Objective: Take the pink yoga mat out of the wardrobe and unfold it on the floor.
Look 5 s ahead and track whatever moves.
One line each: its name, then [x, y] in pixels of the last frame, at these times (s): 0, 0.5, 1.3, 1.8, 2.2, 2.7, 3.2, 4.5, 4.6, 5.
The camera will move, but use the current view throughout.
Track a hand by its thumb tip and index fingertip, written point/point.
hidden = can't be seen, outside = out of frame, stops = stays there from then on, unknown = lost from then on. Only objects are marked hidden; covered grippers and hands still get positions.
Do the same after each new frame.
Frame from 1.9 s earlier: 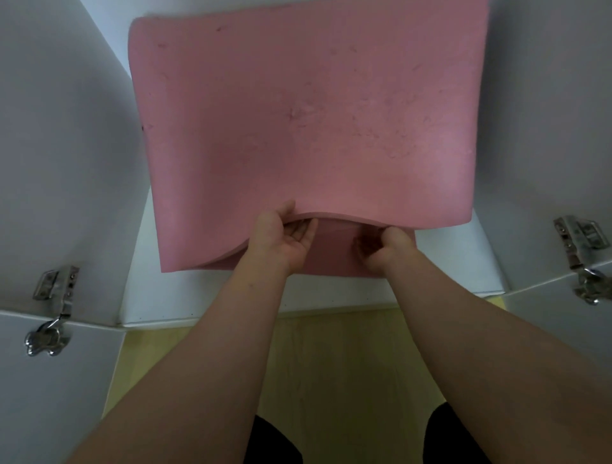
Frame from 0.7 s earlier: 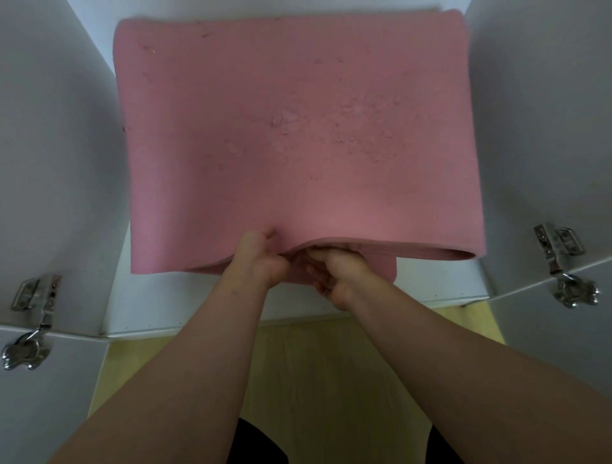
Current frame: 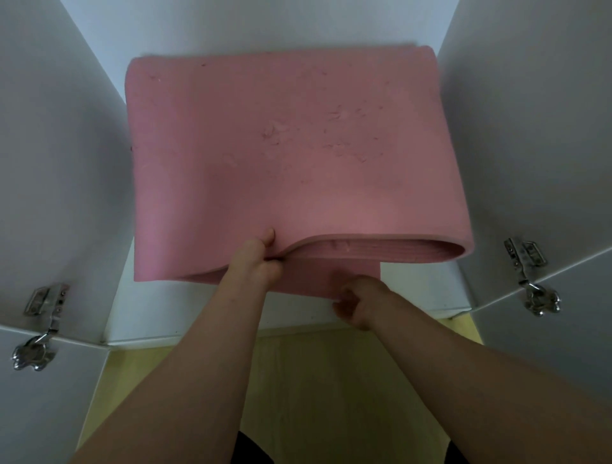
pink yoga mat: [295, 165] [295, 163] [296, 161] [302, 161] [298, 162] [301, 148] [301, 138] [291, 143] [289, 142] [299, 132]
left hand: [281, 232]/[287, 232] [275, 233]/[276, 232] [281, 241]/[274, 242] [287, 241]/[271, 259] [286, 247]/[283, 248] [272, 209]/[279, 225] [270, 182]/[278, 194] [257, 167]/[265, 177] [257, 168]/[264, 179] [263, 182]/[262, 199]
right hand: [337, 292]/[338, 286] [336, 263]/[338, 261] [356, 261]/[360, 243] [347, 263]/[350, 241] [313, 273]/[323, 254] [330, 213]/[331, 221] [332, 179]/[327, 192] [322, 237]/[316, 231] [328, 233]/[322, 226] [349, 212]/[344, 203]

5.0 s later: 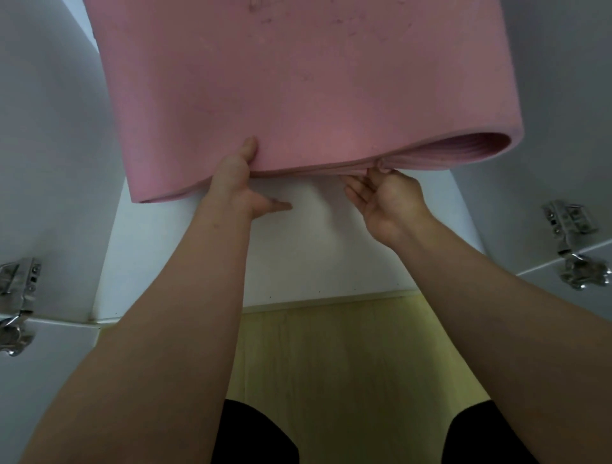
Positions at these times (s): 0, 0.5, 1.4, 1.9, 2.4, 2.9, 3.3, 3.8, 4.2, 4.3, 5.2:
pink yoga mat: [306, 72] [316, 62] [322, 67] [314, 73] [304, 71] [305, 71] [316, 66] [324, 58] [314, 66] [315, 66] [332, 12]
left hand: [263, 136]/[262, 160] [266, 115]/[272, 123] [270, 113]/[274, 119] [266, 124]/[274, 136] [249, 124]/[258, 127] [254, 119]/[263, 128] [270, 109]/[278, 114] [269, 88]/[282, 94] [266, 83]/[280, 88] [266, 84]/[282, 88] [287, 74]/[295, 89]
right hand: [365, 173]/[358, 163] [371, 150]/[369, 143] [370, 181]/[362, 172] [343, 203]/[340, 179] [351, 164]/[346, 162] [384, 153]/[381, 144] [401, 142]/[381, 150] [426, 134]/[369, 146] [396, 164]/[358, 176] [398, 165]/[363, 177] [385, 41]/[382, 63]

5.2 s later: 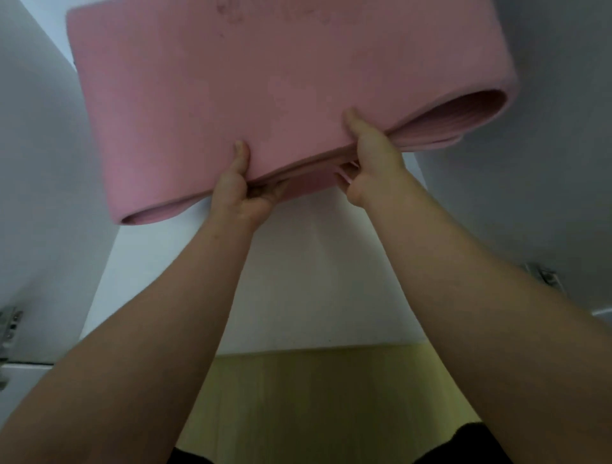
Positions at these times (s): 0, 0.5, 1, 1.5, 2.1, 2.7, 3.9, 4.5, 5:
pink yoga mat: [289, 86] [274, 83] [276, 98] [283, 92] [288, 98] [281, 90] hidden outside outside
left hand: [251, 139]/[265, 148] [267, 143]/[268, 179] [258, 145]/[265, 171] [257, 150]/[263, 156] [261, 152]/[263, 152] [258, 142]/[259, 141] unknown
right hand: [337, 111]/[338, 130] [327, 131]/[331, 154] [317, 133]/[317, 148] [316, 150]/[319, 154] [320, 147]/[325, 141] [316, 139]/[321, 132] unknown

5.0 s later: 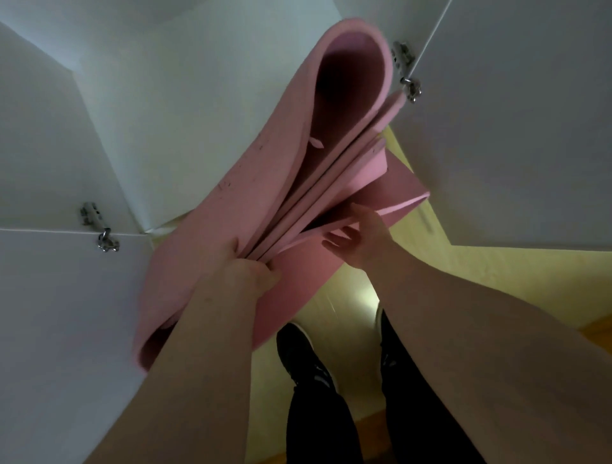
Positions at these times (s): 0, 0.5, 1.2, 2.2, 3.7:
pink yoga mat: [277, 210] [291, 211] [303, 230] [311, 237] [304, 238]
left hand: [250, 231]/[260, 244] [258, 219]/[264, 237] [272, 239]/[288, 259] [290, 238]/[274, 208] [300, 241]/[288, 212]
right hand: [342, 211]/[340, 214] [328, 241]/[328, 225] [312, 276]/[311, 262] [328, 233]/[323, 237] [343, 214]/[337, 224]

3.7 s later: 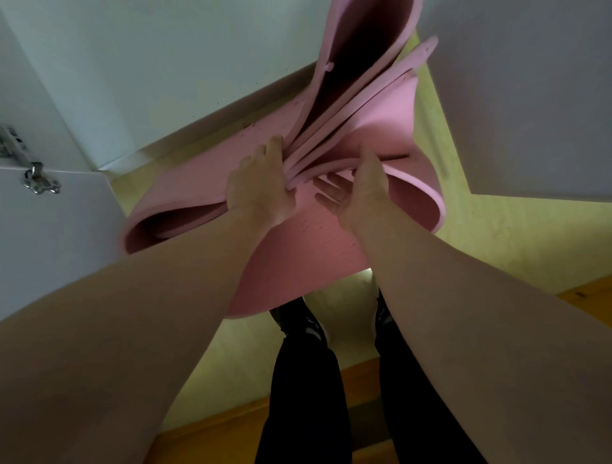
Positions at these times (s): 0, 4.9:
pink yoga mat: [296, 182] [335, 212]
left hand: [292, 185]/[277, 145] [315, 217]/[296, 185]
right hand: [349, 150]/[341, 163] [331, 257]/[331, 250]

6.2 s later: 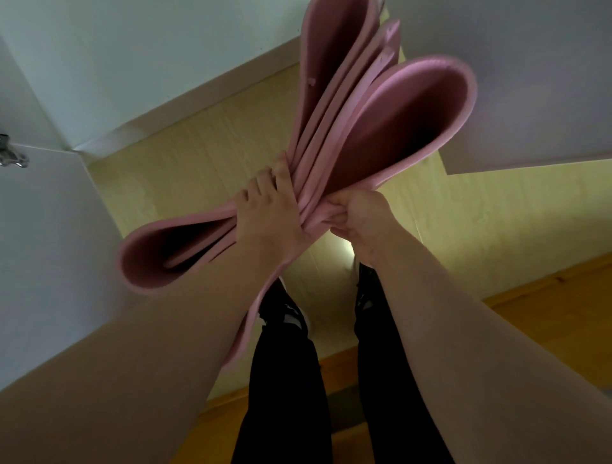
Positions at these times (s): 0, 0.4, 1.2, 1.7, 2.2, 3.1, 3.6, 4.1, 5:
pink yoga mat: [306, 196] [302, 195] [301, 154] hidden hidden hidden hidden hidden hidden
left hand: [328, 221]/[276, 152] [302, 212]/[274, 159] [248, 240]/[233, 111] unknown
right hand: [329, 205]/[324, 203] [326, 198]/[320, 203] [401, 252]/outside unknown

